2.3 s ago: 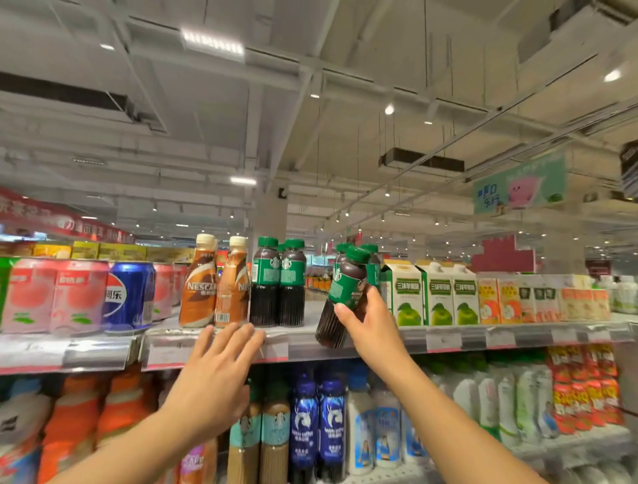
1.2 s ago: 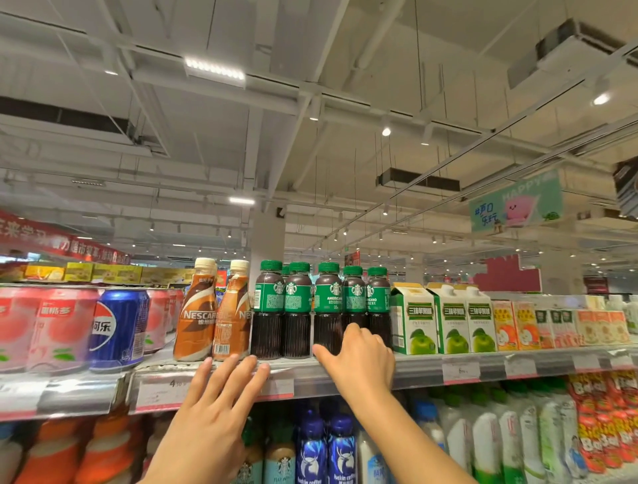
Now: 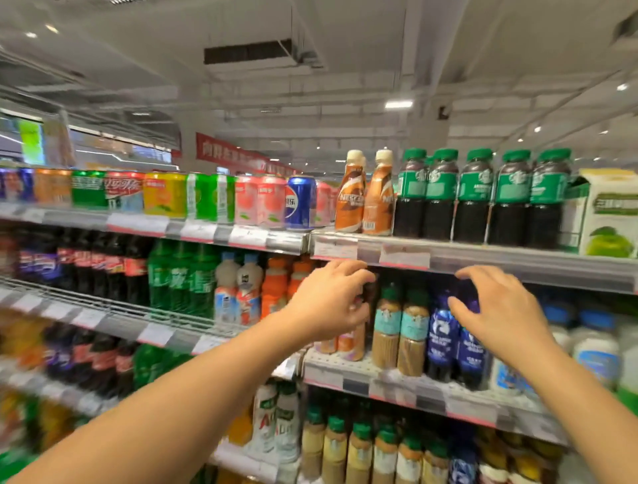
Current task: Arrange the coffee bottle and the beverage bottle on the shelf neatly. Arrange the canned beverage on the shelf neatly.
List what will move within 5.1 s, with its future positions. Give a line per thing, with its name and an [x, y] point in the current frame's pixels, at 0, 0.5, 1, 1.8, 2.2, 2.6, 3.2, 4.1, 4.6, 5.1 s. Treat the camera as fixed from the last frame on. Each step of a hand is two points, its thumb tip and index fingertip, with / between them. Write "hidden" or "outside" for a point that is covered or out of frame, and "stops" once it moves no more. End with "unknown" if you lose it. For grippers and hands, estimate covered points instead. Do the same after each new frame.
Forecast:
blue Pepsi can: [300, 203] [300, 203] [300, 203] [297, 203] [300, 196] [258, 209] [84, 233] outside outside outside
left hand: [367, 305]/[372, 274] [232, 291]/[242, 269] [219, 277]/[230, 243] [221, 275]/[232, 239] [220, 273]/[233, 238] [193, 281]/[205, 273] outside outside outside outside/[0, 167]
right hand: [454, 309]/[463, 285] [329, 314]/[340, 298] [286, 242]/[297, 227] [282, 202]/[307, 163] [290, 208]/[297, 170] [244, 230]/[252, 170] [55, 246]/[79, 195] outside outside outside

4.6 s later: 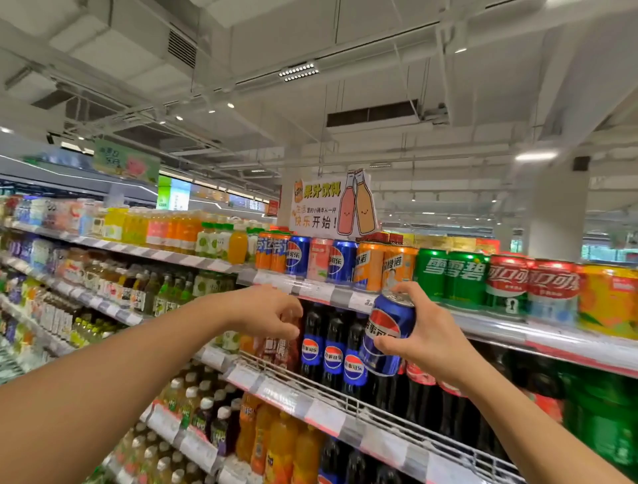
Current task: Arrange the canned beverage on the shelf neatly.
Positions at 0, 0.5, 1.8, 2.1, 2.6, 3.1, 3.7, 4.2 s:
blue Pepsi can: [387, 332] [362, 307] [309, 247] [312, 252] [317, 257] [313, 258] stops
pink peach drink can: [319, 259] [319, 259] [269, 243] [245, 244] [243, 251] [246, 260] [272, 278] [340, 302]
left hand: [301, 332]/[304, 314] [311, 258]/[313, 239] [271, 248]/[263, 218] [248, 250]/[240, 217] [247, 256]/[242, 223] [251, 263]/[247, 231] [279, 266]/[275, 243] [349, 292]/[347, 263]
right hand: [374, 343]/[387, 296] [349, 314]/[363, 274] [299, 255]/[312, 222] [301, 257]/[317, 228] [306, 261]/[327, 246] [305, 247]/[324, 224] [272, 292]/[297, 264] [325, 329]/[352, 311]

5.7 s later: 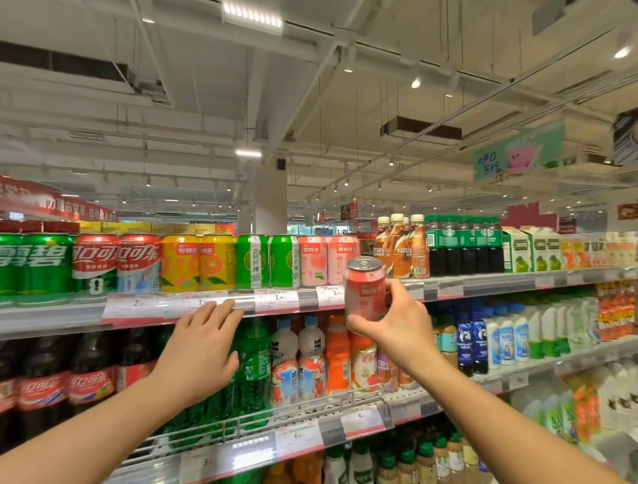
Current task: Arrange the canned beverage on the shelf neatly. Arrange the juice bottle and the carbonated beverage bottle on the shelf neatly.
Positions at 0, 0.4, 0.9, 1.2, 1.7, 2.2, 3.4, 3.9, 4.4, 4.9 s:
pink peach drink can: [365, 292] [395, 256] [375, 250] [369, 258] stops
left hand: [229, 370]/[230, 326] [233, 337]/[232, 311] [236, 343]/[232, 313] [236, 345]/[232, 312] [237, 342]/[232, 313] [235, 344]/[231, 314] [236, 433]/[241, 402] outside/[257, 450] outside/[252, 445] outside/[251, 446]
right hand: [346, 319]/[371, 293] [377, 274]/[399, 254] [361, 263]/[376, 255] [355, 274]/[363, 268] [362, 268]/[368, 258] [368, 293]/[377, 277] [340, 458]/[338, 415] outside outside/[303, 469] outside

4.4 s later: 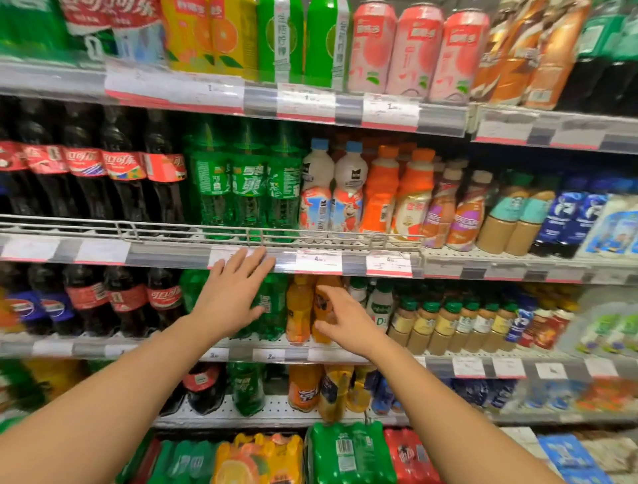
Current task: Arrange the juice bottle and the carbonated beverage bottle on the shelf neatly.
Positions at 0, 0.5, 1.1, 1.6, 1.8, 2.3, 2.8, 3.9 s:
orange juice bottle with black logo: [299, 310] [296, 312] [300, 325] [312, 332] [318, 348] [340, 385] [272, 410] outside
left hand: [266, 307]/[271, 255] [268, 313]/[270, 255] [269, 313]/[270, 255] [270, 313]/[272, 255] [270, 313]/[272, 256] [272, 313]/[272, 257] [269, 441]/[267, 366] unknown
right hand: [314, 323]/[318, 286] [292, 308]/[303, 300] [304, 324]/[308, 309] [320, 333]/[326, 321] [331, 331]/[337, 324] [372, 361]/[378, 363] [316, 382]/[316, 386] outside

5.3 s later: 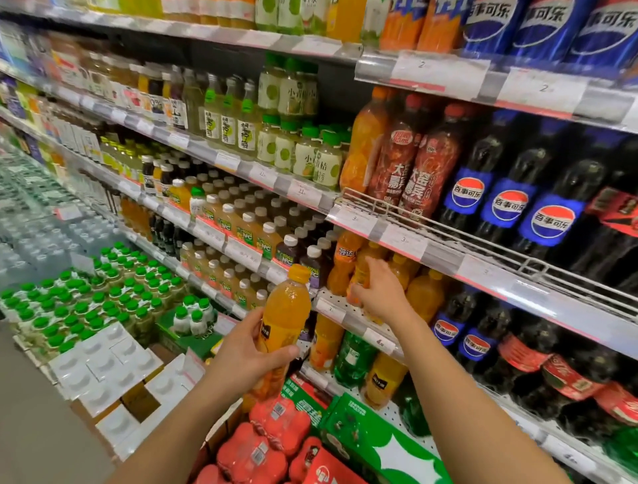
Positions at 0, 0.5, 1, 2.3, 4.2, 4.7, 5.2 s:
orange juice bottle with black logo: [280, 329] [246, 258] [260, 245] [332, 253] [335, 266] stops
orange Fanta soda bottle: [345, 262] [337, 265] [340, 265] [396, 346] [419, 391] [418, 394] [418, 396]
left hand: [300, 351]/[285, 311] [264, 279]/[263, 259] [276, 257]/[274, 244] [350, 271]/[333, 251] [363, 251]/[367, 247] unknown
right hand: [351, 286]/[366, 257] [333, 232]/[344, 243] [336, 243]/[345, 257] [399, 320]/[409, 320] [427, 364]/[439, 367] [427, 370]/[438, 371] [428, 370]/[439, 371]

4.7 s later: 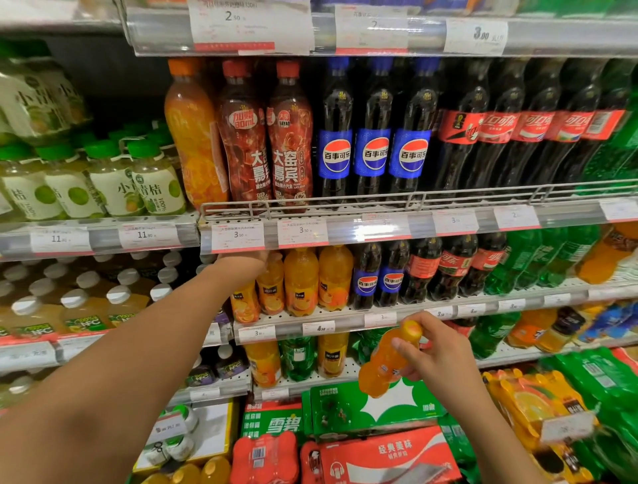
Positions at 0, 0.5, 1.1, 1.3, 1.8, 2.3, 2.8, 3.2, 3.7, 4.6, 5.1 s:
orange Fanta soda bottle: [389, 358] [390, 359] [428, 376] [468, 388] [572, 416] outside outside outside [613, 252] [596, 255] [613, 255]
right hand: [395, 340]/[404, 335] [394, 340]/[404, 334] [432, 352]/[443, 347] [471, 359]/[484, 357] [577, 380]/[594, 374] outside outside outside [622, 225]/[636, 236] [619, 234]/[614, 238] [619, 228]/[626, 239]

